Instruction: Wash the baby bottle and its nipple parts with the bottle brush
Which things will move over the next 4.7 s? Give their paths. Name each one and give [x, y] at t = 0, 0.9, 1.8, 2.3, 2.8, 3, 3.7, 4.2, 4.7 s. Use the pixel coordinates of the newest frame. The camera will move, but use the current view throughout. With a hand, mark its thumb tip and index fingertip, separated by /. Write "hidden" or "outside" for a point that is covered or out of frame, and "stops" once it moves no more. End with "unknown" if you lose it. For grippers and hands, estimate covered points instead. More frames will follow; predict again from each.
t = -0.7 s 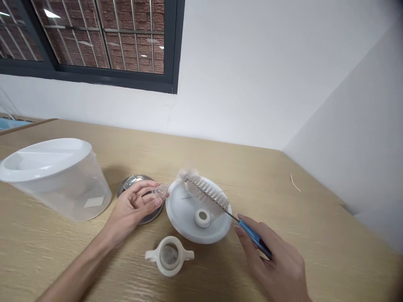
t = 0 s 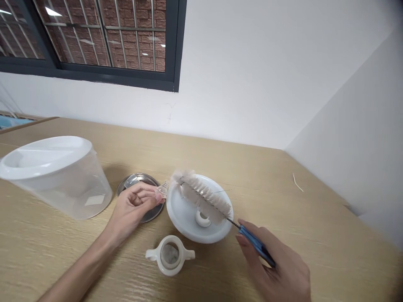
bottle brush with blue handle: [219, 210] [207, 211] [222, 209] [208, 217] [205, 216] [214, 208] [219, 209] [220, 210] [211, 216]
left hand: [163, 195]/[159, 192] [158, 191]/[156, 189] [158, 188]/[162, 184] [160, 190]/[161, 190] [157, 191]/[158, 192] [154, 191]/[156, 190] [160, 191]/[163, 190] [158, 191]/[166, 185] [162, 194]/[166, 192]
right hand: [242, 237]/[240, 225] [233, 238]/[229, 226] [244, 236]/[242, 227] [236, 240]/[232, 228] [231, 239]/[227, 227] [235, 234]/[233, 224] [240, 233]/[238, 225] [243, 234]/[240, 226] [238, 240]/[235, 230]

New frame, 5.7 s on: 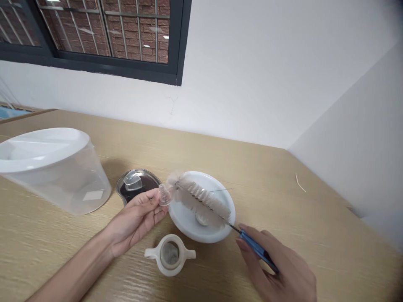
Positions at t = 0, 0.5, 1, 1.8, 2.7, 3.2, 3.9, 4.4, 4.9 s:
bottle brush with blue handle: [218, 215] [220, 214] [220, 213] [225, 209] [214, 216] [213, 217] [223, 208] [221, 211] [219, 211]
left hand: [166, 194]/[171, 194] [165, 196]/[168, 194] [167, 197]/[170, 195] [163, 195]/[164, 194] [162, 196]/[164, 197] [164, 196]/[164, 195] [164, 197]/[163, 196] [166, 200]/[162, 199] [166, 199]/[161, 200]

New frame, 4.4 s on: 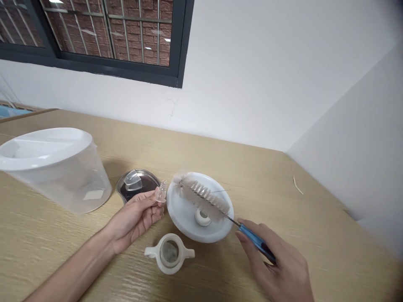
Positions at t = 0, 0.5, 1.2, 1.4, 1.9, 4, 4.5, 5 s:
bottle brush with blue handle: [220, 211] [217, 211] [220, 214] [217, 215] [217, 214] [209, 220] [209, 216] [227, 205]
left hand: [166, 199]/[162, 198] [166, 198]/[161, 199] [164, 195]/[161, 196] [164, 196]/[160, 197] [166, 197]/[162, 199] [165, 203]/[157, 207] [167, 201]/[159, 207] [164, 192]/[170, 193]
right hand: [242, 233]/[239, 224] [241, 234]/[239, 226] [242, 236]/[240, 227] [242, 238]/[239, 229] [241, 238]/[238, 228] [243, 240]/[238, 232] [243, 239]/[238, 229] [251, 230]/[251, 223]

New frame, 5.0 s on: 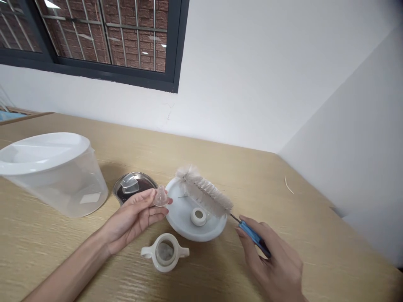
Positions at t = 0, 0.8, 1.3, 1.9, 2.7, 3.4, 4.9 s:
bottle brush with blue handle: [220, 205] [220, 205] [221, 208] [209, 214] [219, 207] [209, 211] [215, 207]
left hand: [160, 193]/[166, 195] [165, 206]/[163, 187] [159, 204]/[163, 195] [157, 201]/[158, 199] [154, 198]/[156, 196] [154, 199]/[157, 198] [161, 195]/[154, 193]
right hand: [241, 228]/[242, 221] [242, 228]/[243, 221] [244, 230]/[242, 224] [235, 235]/[233, 227] [239, 228]/[239, 223] [231, 233]/[230, 223] [233, 230]/[233, 223]

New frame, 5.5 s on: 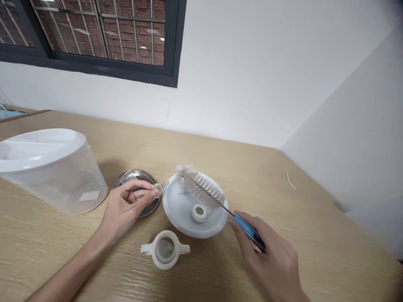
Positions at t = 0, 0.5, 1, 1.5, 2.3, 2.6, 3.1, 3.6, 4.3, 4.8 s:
bottle brush with blue handle: [218, 202] [218, 203] [212, 203] [204, 207] [217, 201] [218, 197] [211, 203] [221, 195] [228, 195] [232, 193]
clear silicone bottle nipple: [160, 187] [158, 186] [160, 188] [159, 191] [159, 190] [159, 190] [159, 189] [156, 185] [159, 190] [141, 179]
left hand: [159, 191]/[153, 188] [158, 191]/[153, 179] [157, 191]/[153, 187] [160, 193]/[156, 190] [160, 192]/[154, 189] [159, 191]/[153, 189] [159, 190]/[153, 188] [155, 188]/[154, 177] [154, 183]/[162, 188] [146, 183]/[139, 172]
right hand: [235, 223]/[235, 217] [237, 224]/[236, 217] [232, 226]/[229, 217] [230, 231]/[225, 222] [238, 227]/[238, 221] [240, 223]/[240, 217] [235, 229]/[235, 221] [241, 219]/[243, 212] [248, 221]/[246, 213] [247, 217]/[250, 210]

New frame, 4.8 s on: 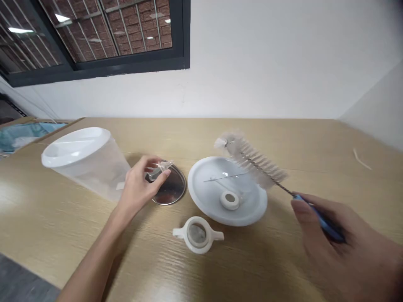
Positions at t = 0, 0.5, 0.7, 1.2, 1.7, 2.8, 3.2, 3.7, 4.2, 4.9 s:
bottle brush with blue handle: [269, 177] [269, 173] [279, 168] [300, 159] [310, 158] [250, 188] [256, 184] [264, 179] [256, 185] [248, 188]
clear silicone bottle nipple: [163, 167] [162, 180] [161, 178] hidden hidden hidden hidden hidden hidden hidden
white bottle collar ring: [230, 200] [230, 200] [230, 200] [230, 200] [228, 197] [190, 180] [186, 175] [192, 179] [187, 177] [180, 174]
left hand: [168, 170]/[160, 160] [165, 180]/[165, 169] [169, 174]/[168, 173] [219, 191]/[211, 187] [233, 208]/[226, 190] [189, 185]/[182, 161] [184, 181]/[184, 163] [190, 185]/[192, 170] [187, 181]/[185, 172] [180, 178]/[179, 165]
right hand: [295, 204]/[297, 196] [300, 199]/[297, 195] [311, 197]/[305, 193] [337, 192]/[323, 191] [347, 191]/[332, 190] [281, 212]/[276, 203] [291, 209]/[287, 202] [290, 209]/[288, 201] [286, 213]/[283, 204] [278, 214]/[275, 205]

